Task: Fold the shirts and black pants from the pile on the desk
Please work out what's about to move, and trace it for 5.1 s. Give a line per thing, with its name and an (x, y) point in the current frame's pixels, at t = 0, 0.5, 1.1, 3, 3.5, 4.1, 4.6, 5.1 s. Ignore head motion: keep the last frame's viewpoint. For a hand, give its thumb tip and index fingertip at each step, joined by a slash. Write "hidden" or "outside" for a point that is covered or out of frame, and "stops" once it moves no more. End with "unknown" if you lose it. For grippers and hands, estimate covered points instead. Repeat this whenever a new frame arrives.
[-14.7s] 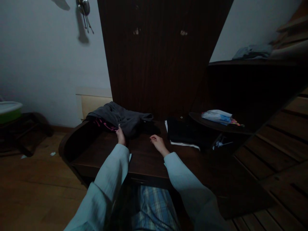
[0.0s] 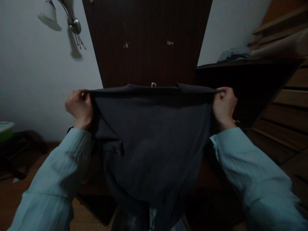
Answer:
dark gray T-shirt: (153, 144) (152, 164) (151, 164) (154, 166) (156, 167) stops
left hand: (91, 95)/(89, 93) (111, 121)/(110, 121) (121, 146)/(118, 136) unknown
right hand: (211, 96)/(212, 93) (180, 114)/(182, 111) (182, 131)/(182, 129) (145, 150)/(145, 152) (145, 150)/(145, 152) (143, 149)/(145, 151) (142, 150)/(142, 150) (144, 147)/(144, 148)

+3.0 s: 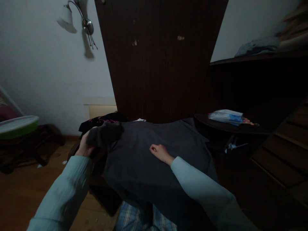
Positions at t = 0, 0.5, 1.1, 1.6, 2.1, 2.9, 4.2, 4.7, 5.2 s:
right hand: (151, 149)/(150, 151) (151, 149)/(150, 151) (148, 148)/(151, 150) (147, 148)/(147, 148) (149, 146)/(149, 147) (149, 143)/(150, 148) (151, 145)/(148, 145) (153, 145)/(148, 142) (154, 144)/(150, 143)

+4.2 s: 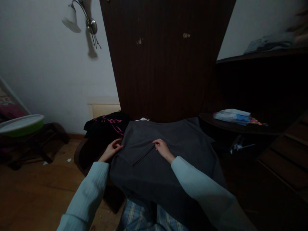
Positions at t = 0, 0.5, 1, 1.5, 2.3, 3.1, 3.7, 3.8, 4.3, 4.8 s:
left hand: (123, 146)/(122, 140) (123, 146)/(122, 141) (124, 145)/(122, 142) (124, 146)/(123, 143) (123, 143)/(122, 142) (122, 148)/(123, 142) (123, 147)/(122, 143) (123, 147)/(122, 144) (127, 139)/(127, 133) (162, 145)/(165, 139)
right hand: (156, 144)/(152, 144) (157, 144)/(152, 141) (158, 143)/(155, 142) (147, 154)/(144, 153) (143, 159)/(142, 153) (143, 160)/(142, 161) (142, 162)/(141, 161) (142, 162)/(141, 161) (143, 159)/(141, 160) (166, 139)/(164, 139)

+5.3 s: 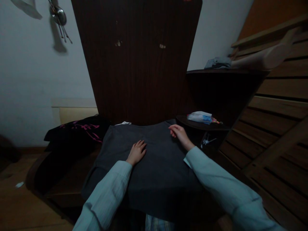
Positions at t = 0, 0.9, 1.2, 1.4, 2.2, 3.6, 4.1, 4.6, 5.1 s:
left hand: (145, 150)/(147, 144) (145, 150)/(146, 145) (145, 150)/(146, 145) (145, 150)/(146, 146) (142, 146)/(143, 143) stops
right hand: (171, 128)/(169, 129) (192, 119)/(191, 119) (164, 139)/(162, 139) (163, 151)/(161, 153) (160, 155)/(162, 158) (160, 140)/(164, 140) (164, 129)/(164, 130) (164, 130)/(166, 129) (170, 136)/(171, 135)

